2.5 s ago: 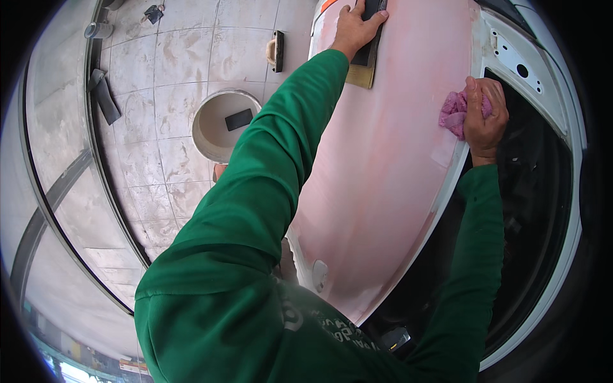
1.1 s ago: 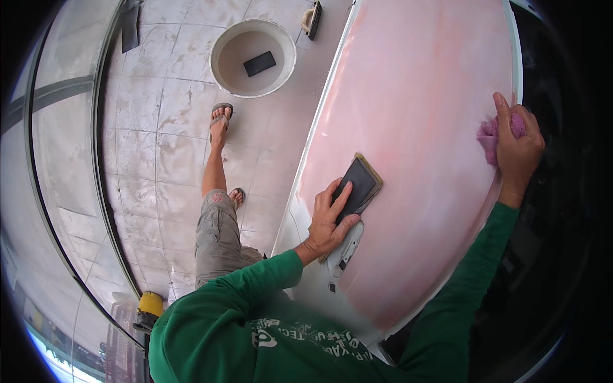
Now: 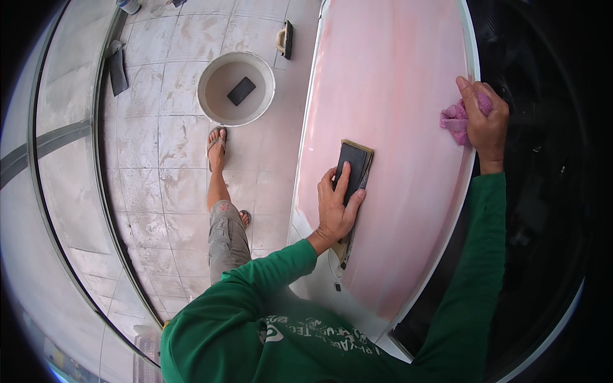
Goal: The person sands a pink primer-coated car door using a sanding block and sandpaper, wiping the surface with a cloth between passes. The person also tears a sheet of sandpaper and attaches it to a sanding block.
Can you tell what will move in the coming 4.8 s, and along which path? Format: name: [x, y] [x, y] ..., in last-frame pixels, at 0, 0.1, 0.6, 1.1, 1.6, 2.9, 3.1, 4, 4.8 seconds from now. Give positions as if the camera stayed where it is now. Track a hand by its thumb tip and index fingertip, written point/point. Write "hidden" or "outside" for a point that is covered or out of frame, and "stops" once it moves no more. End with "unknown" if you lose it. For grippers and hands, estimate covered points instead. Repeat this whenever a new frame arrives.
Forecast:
sanding block wrapped in dark sandpaper: [349, 196] [360, 121] [350, 190] [343, 200] [348, 193] [309, 153] [340, 191] [332, 76] [355, 182]
pink cloth: [462, 119] [464, 122] [462, 121] [467, 116] [464, 119] [471, 94] [469, 111] [458, 109] [463, 114]
left hand: [364, 183]/[347, 155] [374, 101]/[353, 81] [363, 187]/[350, 156] [356, 200]/[346, 170] [356, 194]/[345, 166] [314, 139]/[303, 128] [349, 190]/[337, 166] [340, 56]/[326, 53] [368, 185]/[355, 153]
right hand: [461, 81]/[464, 89] [461, 80]/[465, 87] [462, 82]/[468, 94] [468, 73]/[472, 89] [466, 76]/[471, 90] [471, 56]/[464, 39] [474, 73]/[470, 59] [457, 69]/[468, 86] [462, 75]/[472, 90]

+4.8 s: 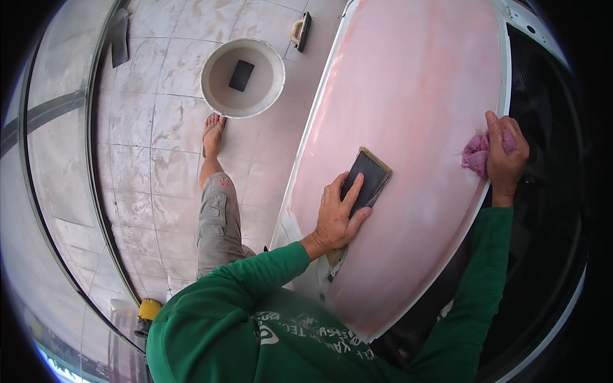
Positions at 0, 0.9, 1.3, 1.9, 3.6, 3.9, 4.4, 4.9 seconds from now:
sanding block wrapped in dark sandpaper: [356, 198] [339, 105] [318, 149] [338, 92] [358, 37] [381, 72] [391, 21] [407, 15]
pink cloth: [481, 152] [484, 134] [491, 137] [487, 131] [492, 41] stops
left hand: [369, 202]/[361, 169] [349, 87]/[337, 74] [324, 137]/[316, 120] [346, 72]/[335, 65] [375, 16]/[355, 15] [395, 55]/[377, 38] [404, 2]/outside [418, 1]/outside
right hand: [489, 113]/[495, 130] [493, 93]/[493, 108] [502, 95]/[498, 100] [494, 91]/[498, 108] [487, 21]/[499, 34] [484, 18]/[497, 32] [486, 20]/[498, 32] [490, 26]/[500, 35]

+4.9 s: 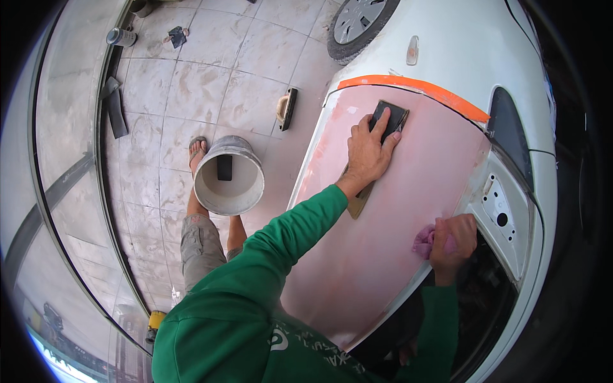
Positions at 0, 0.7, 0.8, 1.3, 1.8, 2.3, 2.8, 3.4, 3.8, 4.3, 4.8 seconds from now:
sanding block wrapped in dark sandpaper: [375, 153] [350, 166] [358, 204] [345, 219] [334, 230] [325, 237] [301, 194] [209, 213] [181, 230] [150, 273] [94, 208]
pink cloth: [428, 241] [432, 244] [431, 248] [434, 244] [435, 240] [458, 231] [473, 204] [448, 189] [440, 188] [431, 198] [426, 202]
left hand: [392, 133]/[380, 109] [364, 152]/[353, 132] [372, 192]/[365, 163] [357, 206]/[349, 180] [346, 223]/[340, 198] [336, 235]/[331, 211] [298, 172]/[308, 168] [209, 196]/[209, 180] [190, 244]/[176, 226] [160, 277]/[154, 261] [103, 229]/[90, 198]
right hand: [440, 217]/[445, 230] [443, 224]/[444, 233] [444, 228]/[444, 238] [447, 222]/[448, 234] [453, 211]/[452, 225] [479, 208]/[476, 200] [493, 186]/[491, 171] [461, 162]/[465, 164] [453, 161]/[458, 166] [440, 172]/[446, 181] [433, 181]/[436, 190]

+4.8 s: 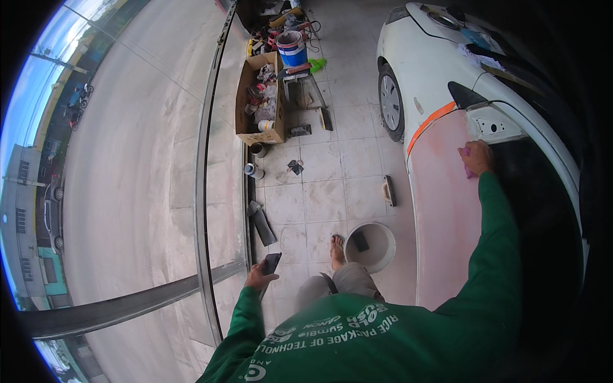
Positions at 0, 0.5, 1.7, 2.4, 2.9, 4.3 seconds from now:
sanding block wrapped in dark sandpaper: [270, 265] [262, 271] [272, 167] [358, 67] [390, 80] [384, 65]
pink cloth: [468, 163] [397, 293] [409, 184] [350, 90] [394, 100] [383, 76]
round metal can lid: [443, 19] [443, 19] [443, 19] [443, 19] [443, 19] [287, 51]
left hand: [278, 277]/[264, 260] [259, 271]/[254, 264] [278, 177]/[264, 171] [344, 78]/[355, 55] [413, 32]/[419, 26] [272, 57]/[272, 59]
right hand: [461, 150]/[468, 153] [379, 275]/[388, 283] [404, 169]/[411, 177] [351, 67]/[353, 88] [403, 83]/[397, 96] [406, 57]/[392, 68]

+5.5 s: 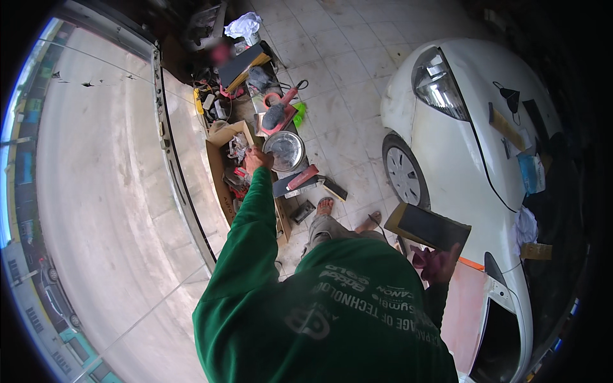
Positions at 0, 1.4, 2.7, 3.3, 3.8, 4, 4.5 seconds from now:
sanding block wrapped in dark sandpaper: [428, 229] [524, 185] [524, 169] stops
pink cloth: [429, 262] [509, 251] [528, 237] stops
large black sandpaper sheet with tan backing: [536, 121] [536, 121] [553, 137] [517, 253] [499, 271] [500, 274] [501, 268]
left hand: [273, 153]/[260, 147] [513, 169]/[526, 176] [555, 130]/[555, 128] [529, 244]/[527, 243] [511, 275]/[512, 272] [510, 277]/[511, 273] [509, 272]/[512, 269]
right hand: [460, 245]/[438, 259] [522, 237]/[521, 228] [514, 238]/[516, 237] [518, 259]/[516, 253] [501, 289]/[498, 274] [503, 289]/[499, 275] [500, 276]/[500, 267]

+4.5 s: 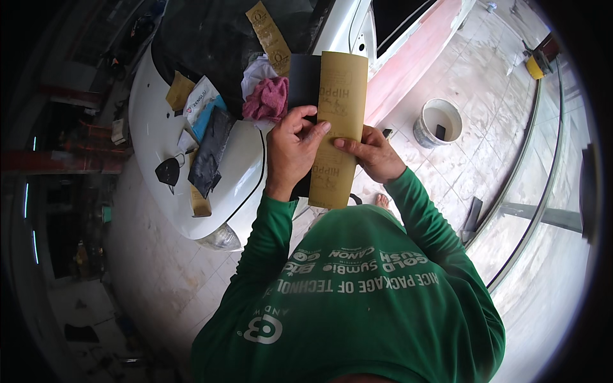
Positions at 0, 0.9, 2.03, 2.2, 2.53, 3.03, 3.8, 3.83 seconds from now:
large black sandpaper sheet with tan backing: [330, 126] [328, 120] [342, 136] [342, 134] [339, 135] [343, 133] [349, 115] [355, 115]
left hand: [325, 123]/[318, 114] [328, 133]/[324, 121] [344, 153]/[343, 141] [346, 152]/[344, 142] [347, 155]/[346, 143] [350, 155]/[350, 142] [320, 136]/[314, 121] [318, 138]/[311, 121]
right hand: [340, 141]/[330, 132] [352, 130]/[339, 123] [365, 129]/[354, 120] [362, 120]/[354, 114] [363, 123]/[355, 118] [364, 124]/[357, 117] [367, 135]/[364, 138] [365, 135]/[364, 137]

